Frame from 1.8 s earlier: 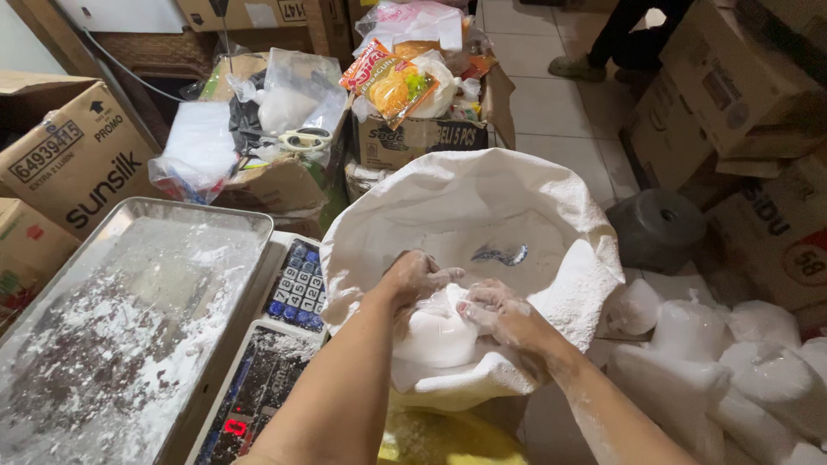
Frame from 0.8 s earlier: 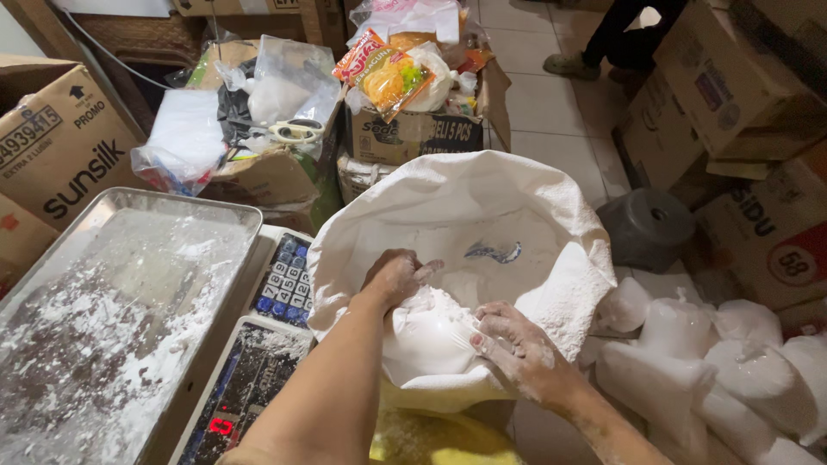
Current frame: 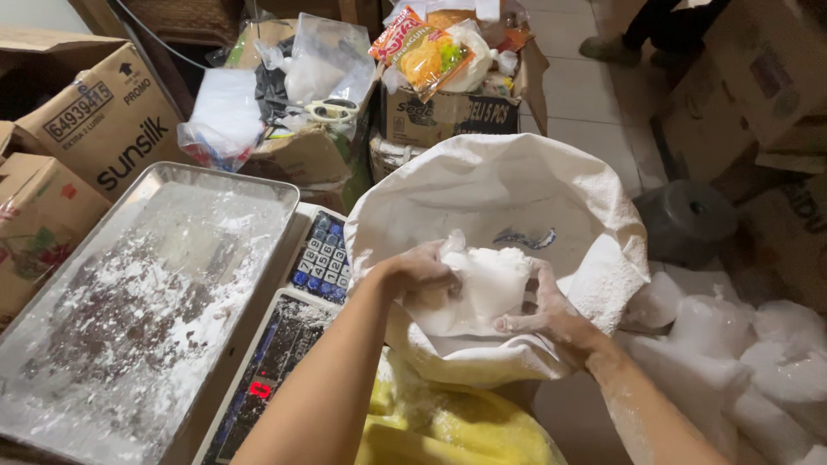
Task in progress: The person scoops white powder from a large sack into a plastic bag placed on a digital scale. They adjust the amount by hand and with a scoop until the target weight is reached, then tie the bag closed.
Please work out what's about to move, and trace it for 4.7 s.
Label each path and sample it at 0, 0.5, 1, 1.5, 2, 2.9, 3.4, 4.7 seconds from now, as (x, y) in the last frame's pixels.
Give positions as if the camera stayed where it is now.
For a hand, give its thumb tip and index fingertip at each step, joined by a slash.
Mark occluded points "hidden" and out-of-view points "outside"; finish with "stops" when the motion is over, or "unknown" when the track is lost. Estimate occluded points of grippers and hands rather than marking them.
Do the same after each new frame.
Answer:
powder-coated plastic bag: (476, 287) (481, 279) (490, 271) (482, 255) (484, 256) (489, 240) (509, 216) (548, 270)
left hand: (456, 290)/(462, 270) (469, 237)/(482, 245) (514, 262)/(456, 233) (492, 245)/(470, 236) (478, 257)/(478, 245) (424, 251)/(395, 243) (509, 194)/(503, 178) (520, 302)/(515, 235)
right hand: (499, 327)/(514, 267) (488, 322)/(494, 272) (492, 304)/(485, 277) (483, 292)/(480, 270) (482, 289)/(470, 269) (538, 198)/(535, 196) (509, 173)/(507, 174) (563, 237)/(573, 215)

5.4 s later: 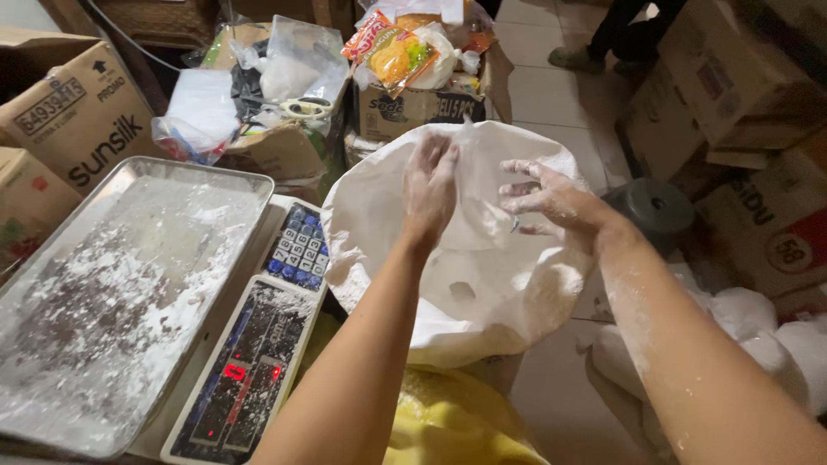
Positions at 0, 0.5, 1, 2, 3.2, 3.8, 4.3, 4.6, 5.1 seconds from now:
powder-coated plastic bag: (478, 187) (446, 187) (451, 185) (462, 182) (471, 153) (444, 154) (406, 139) (332, 127) (232, 207)
left hand: (453, 147)/(450, 133) (429, 135)/(428, 138) (436, 137)/(434, 135) (475, 228)/(430, 180) (401, 216)/(385, 175) (417, 188)/(417, 182) (372, 157)/(387, 190) (346, 179)/(357, 169) (211, 225)/(244, 195)
right hand: (504, 204)/(503, 169) (461, 194)/(469, 186) (474, 176)/(483, 158) (482, 142)/(473, 137) (504, 151)/(505, 147) (482, 190)/(484, 140) (505, 212)/(510, 190) (495, 231)/(495, 210) (422, 207)/(400, 206)

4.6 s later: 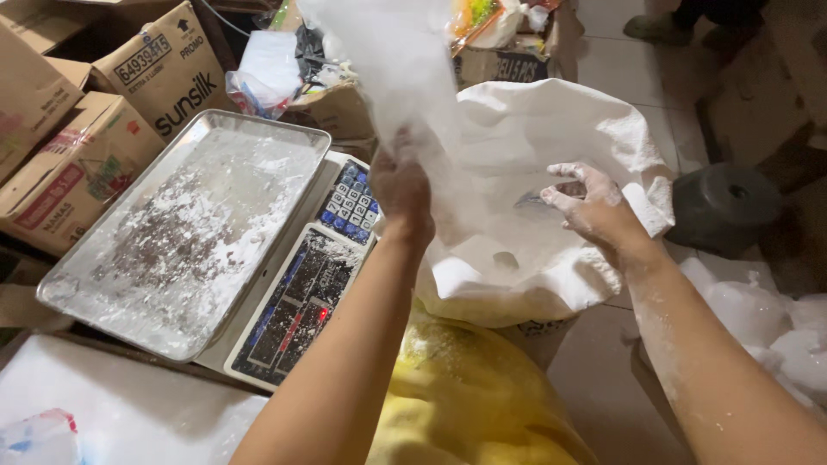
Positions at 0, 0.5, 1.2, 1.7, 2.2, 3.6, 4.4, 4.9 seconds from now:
powder-coated plastic bag: (394, 78) (300, 148) outside outside hidden hidden hidden hidden
left hand: (403, 130)/(414, 122) (282, 162)/(310, 139) outside outside outside outside outside (72, 357)/(37, 407)
right hand: (547, 194)/(550, 174) (476, 159)/(453, 160) (45, 462)/(23, 458) outside outside outside/(47, 441) outside (94, 240)/(96, 210)

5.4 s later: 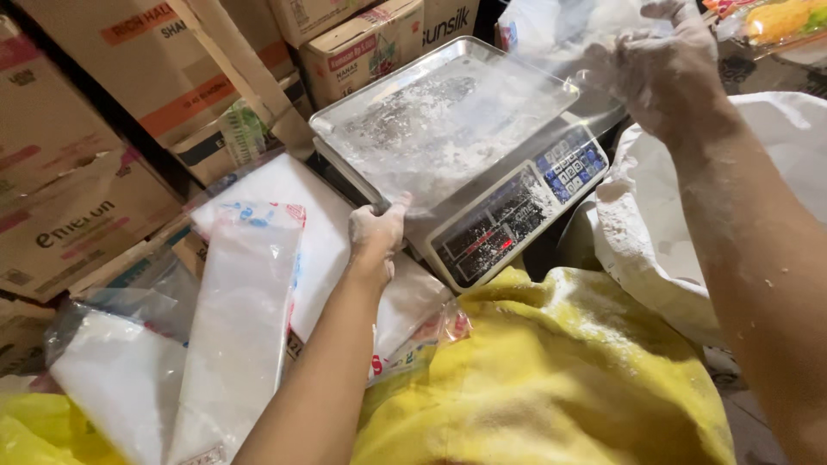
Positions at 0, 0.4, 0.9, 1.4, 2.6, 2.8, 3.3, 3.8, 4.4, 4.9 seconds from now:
clear plastic bag: (498, 136) (506, 151) (492, 139) (520, 146) (596, 280) (601, 267) (585, 245) (589, 251) (583, 249) (593, 260)
left hand: (406, 198)/(397, 213) (404, 204)/(405, 202) (478, 164)/(465, 169) (454, 134)/(464, 135) (579, 276)/(582, 278) (565, 249)/(568, 245) (551, 274)/(555, 236) (559, 263)/(532, 250) (553, 320)/(536, 284) (549, 286)/(528, 266)
right hand: (628, 42)/(644, 7) (568, 66)/(590, 28) (472, 140)/(468, 149) (559, 148)/(542, 141) (584, 261)/(577, 249) (588, 210)/(578, 195) (519, 206)/(561, 204) (522, 190)/(560, 177) (425, 263)/(463, 223) (540, 195)/(575, 209)

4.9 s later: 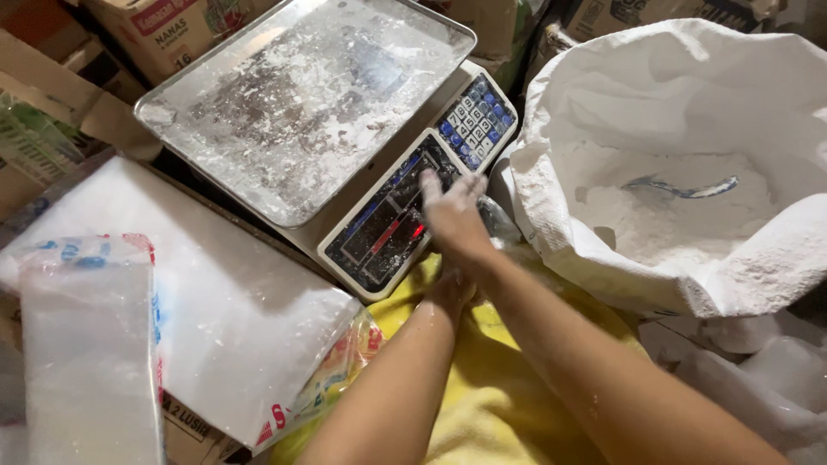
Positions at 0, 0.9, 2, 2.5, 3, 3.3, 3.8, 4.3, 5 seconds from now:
clear plastic bag: (498, 226) (519, 186) (509, 138) (560, 131) (568, 131) (568, 125) (567, 128) (558, 128) (530, 153)
metal scoop: (680, 189) (680, 189) (680, 189) (680, 189) (680, 189) (702, 191) (730, 183) (707, 179) (630, 179)
left hand: (463, 250)/(440, 232) (552, 197)/(539, 219) (503, 70)/(527, 36) (539, 82)/(541, 86) (532, 92)/(545, 68) (521, 88)/(539, 61) (525, 89)/(538, 64) (518, 92)/(528, 57) (569, 55)/(586, 54)
right hand: (426, 166)/(471, 172) (583, 172)/(588, 170) (532, 86)/(517, 77) (654, 114)/(628, 93) (603, 228)/(610, 188) (605, 235)/(616, 186) (598, 187)/(634, 116) (588, 214)/(600, 180) (671, 152)/(667, 167)

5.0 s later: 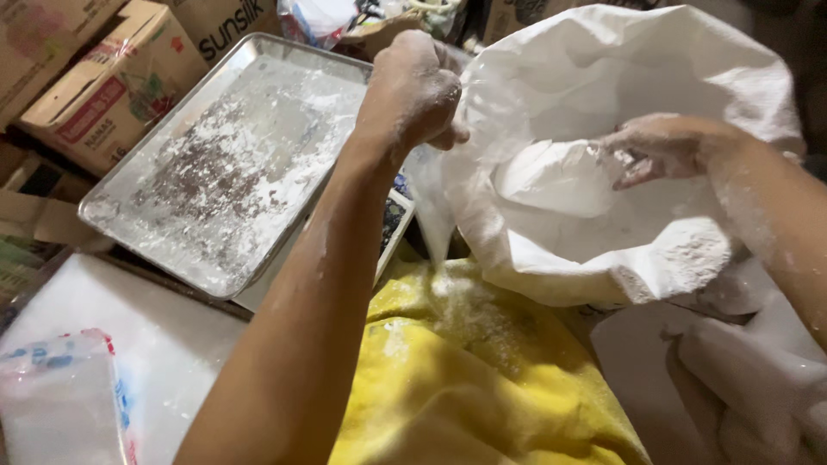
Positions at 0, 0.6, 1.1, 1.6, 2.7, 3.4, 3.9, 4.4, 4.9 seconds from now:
clear plastic bag: (437, 181) (476, 194) (540, 165) (548, 171) (503, 173) (491, 171) (502, 174) (542, 189) (541, 197)
metal scoop: (558, 178) (637, 87) (667, 82) (657, 65) (621, 176) (583, 223) (624, 113) (662, 104) (603, 86)
left hand: (447, 86)/(466, 80) (563, 90)/(551, 97) (598, 65)/(607, 75) (570, 103)/(591, 81) (472, 137)/(488, 95) (437, 158)/(460, 108) (477, 128)/(490, 108) (568, 99)/(583, 84) (548, 114)/(576, 87)
right hand: (596, 143)/(599, 157) (667, 31)/(699, 10) (646, 58)/(707, 55) (584, 77)/(666, 11) (544, 214)/(538, 183) (610, 186)/(618, 167) (681, 82)/(688, 57) (612, 74)/(651, 26) (560, 94)/(608, 43)

